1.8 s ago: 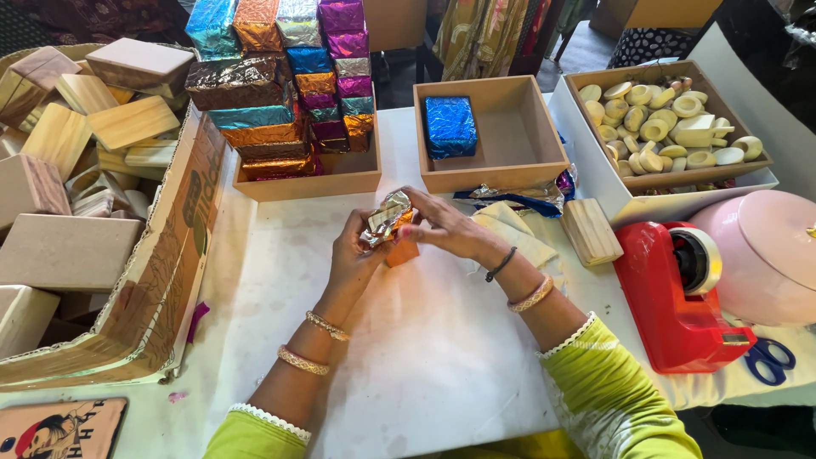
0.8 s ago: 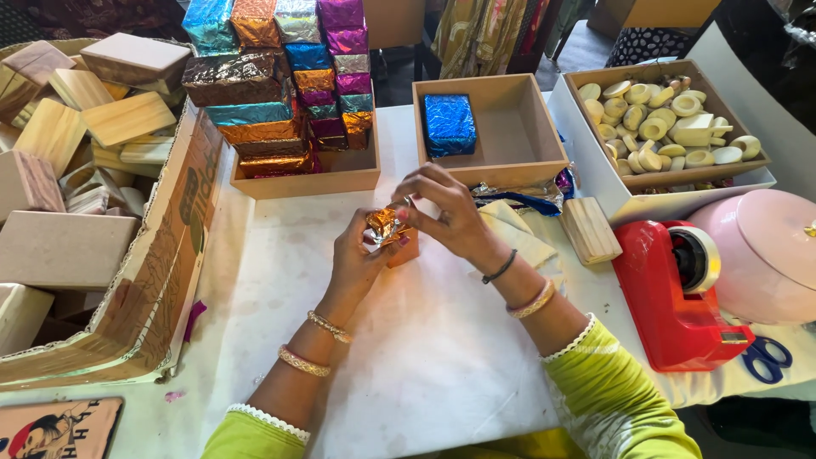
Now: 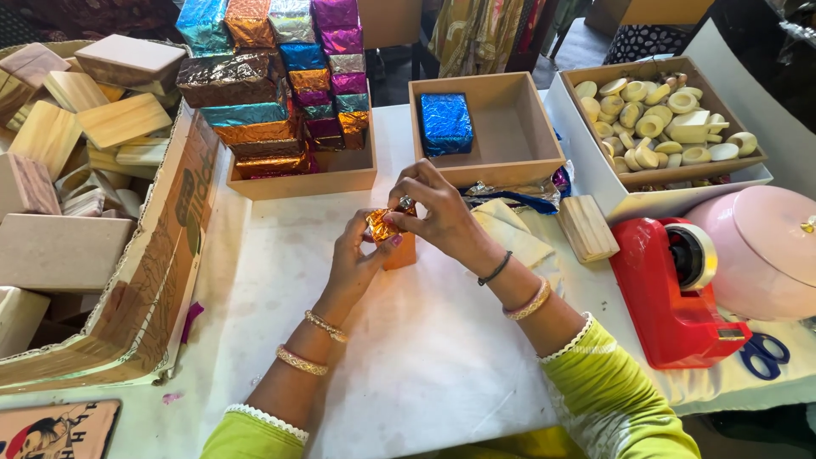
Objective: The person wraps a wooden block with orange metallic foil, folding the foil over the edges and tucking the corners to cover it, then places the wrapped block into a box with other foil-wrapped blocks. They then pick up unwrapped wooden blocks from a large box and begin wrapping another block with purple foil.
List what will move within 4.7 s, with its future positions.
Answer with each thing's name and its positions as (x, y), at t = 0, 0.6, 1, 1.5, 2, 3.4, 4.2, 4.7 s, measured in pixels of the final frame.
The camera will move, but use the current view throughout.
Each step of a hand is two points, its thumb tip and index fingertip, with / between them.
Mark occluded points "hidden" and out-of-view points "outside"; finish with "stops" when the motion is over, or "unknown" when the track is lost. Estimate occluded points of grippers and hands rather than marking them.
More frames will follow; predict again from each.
left hand: (400, 238)/(387, 216) (388, 234)/(387, 225) (387, 229)/(384, 230) (368, 223)/(372, 232) (370, 231)/(373, 229) (376, 243)/(377, 211) (382, 240)/(379, 230) (379, 237)/(377, 232)
right hand: (388, 220)/(397, 202) (395, 218)/(399, 199) (398, 230)/(396, 189) (387, 242)/(386, 216) (393, 237)/(392, 216) (394, 240)/(389, 219) (390, 242)/(384, 223) (385, 242)/(386, 221)

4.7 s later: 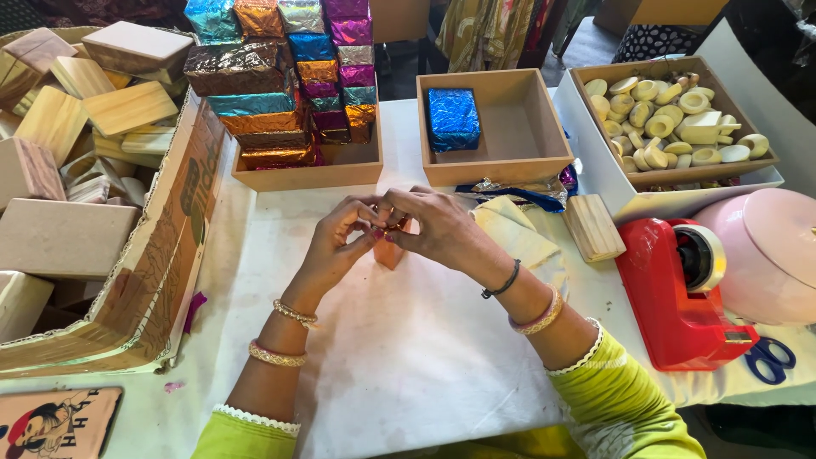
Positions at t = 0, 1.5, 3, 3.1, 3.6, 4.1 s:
right hand: (387, 238)/(389, 217) (392, 214)/(384, 195) (394, 223)/(392, 215) (396, 226)/(394, 218) (403, 234)/(398, 227) (395, 234)/(392, 218)

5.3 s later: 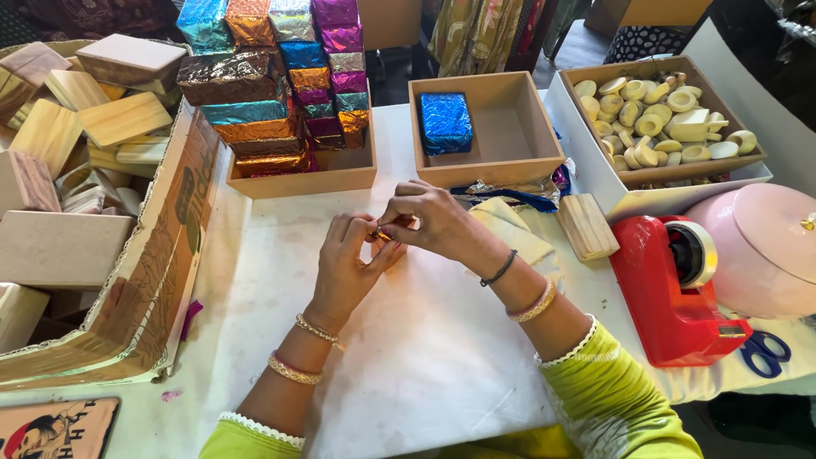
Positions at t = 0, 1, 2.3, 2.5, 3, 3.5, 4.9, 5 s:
left hand: (399, 245)/(375, 228) (377, 244)/(374, 224) (391, 244)/(381, 232) (407, 250)/(379, 215) (394, 239)/(381, 208) (384, 232)/(359, 198) (367, 228)/(371, 218) (365, 231)/(370, 221)
right hand: (386, 234)/(385, 224) (381, 232)/(387, 218) (391, 239)/(393, 226) (385, 234)/(391, 219) (397, 225)/(394, 208) (390, 224)/(395, 201) (386, 236)/(390, 221) (385, 236)/(390, 224)

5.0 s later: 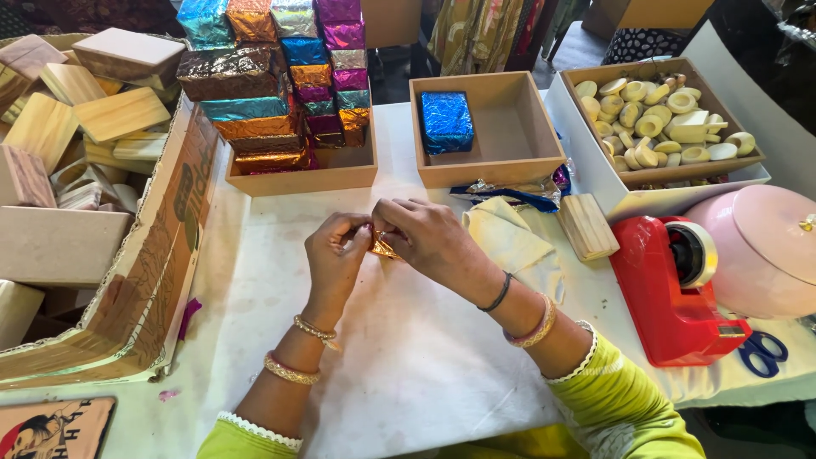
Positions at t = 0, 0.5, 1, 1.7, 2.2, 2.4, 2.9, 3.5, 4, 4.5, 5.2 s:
piece of clear tape: hidden hidden hidden hidden hidden hidden hidden hidden hidden (703, 304) (735, 339)
left hand: (364, 230)/(369, 220) (361, 223)/(368, 220) (369, 224)/(369, 220) (387, 240)/(371, 209) (383, 232)/(372, 203) (383, 233)/(381, 207) stops
right hand: (385, 235)/(390, 224) (391, 244)/(383, 222) (407, 236)/(376, 219) (398, 239)/(373, 214) (395, 230)/(382, 206) (398, 225)/(385, 198) (397, 230)/(389, 212) (498, 231)/(504, 205) (737, 322)/(741, 315) (716, 308)/(713, 307) (732, 349)/(756, 337)

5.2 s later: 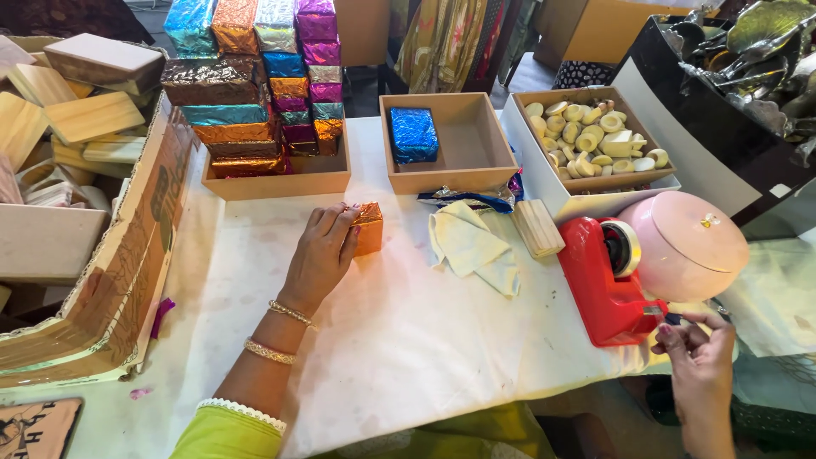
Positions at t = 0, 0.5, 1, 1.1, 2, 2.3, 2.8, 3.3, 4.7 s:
orange foil-wrapped block: (366, 228) (366, 227) (364, 226) (362, 228) (363, 226) (360, 226) (357, 223) (355, 220) (306, 148)
piece of clear tape: (666, 319) (583, 343) (367, 210) (362, 213) (365, 215) (362, 216) hidden hidden hidden
left hand: (355, 230)/(355, 208) (357, 229)/(357, 208) (364, 237)/(358, 217) (366, 236)/(357, 220) (366, 235)/(356, 221) (366, 235)/(353, 215) (365, 232)/(352, 205) (365, 230)/(349, 208) (328, 223)/(321, 208)
right hand: (663, 328)/(681, 317) (589, 344)/(595, 342) (368, 202)/(376, 202) (357, 198)/(365, 199) (361, 203)/(369, 202) (359, 206)/(368, 206) (358, 209)/(366, 200) (365, 212)/(358, 206) (328, 161)/(313, 133)

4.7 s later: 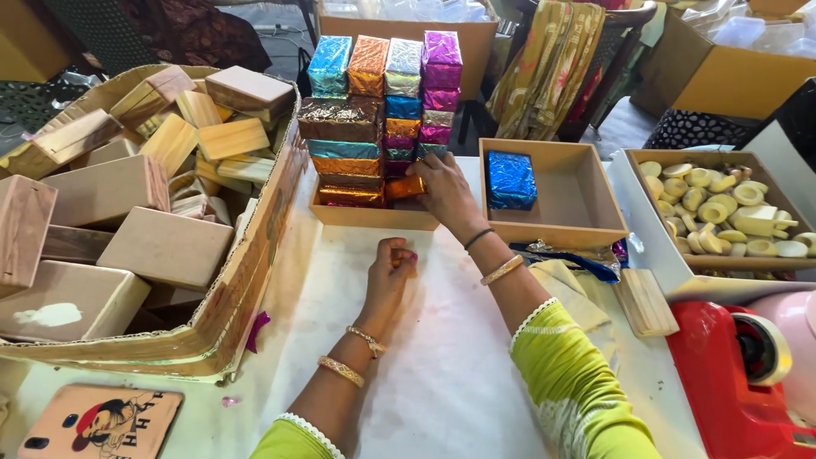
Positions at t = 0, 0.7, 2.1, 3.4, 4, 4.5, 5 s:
bunch of pale wooden blocks: (233, 138) (233, 138) (233, 138) (233, 138) (233, 134) (224, 113) (340, 97)
left hand: (410, 259)/(406, 243) (418, 260)/(412, 252) (429, 273)/(419, 256) (387, 240)/(381, 236) (225, 154)/(219, 106) (226, 139)/(196, 86) (334, 123)/(350, 56)
right hand: (421, 200)/(412, 173) (424, 196)/(425, 173) (450, 172)/(466, 150) (509, 283)/(512, 273) (508, 286)/(514, 279) (502, 287)/(509, 278) (510, 286)/(521, 259)

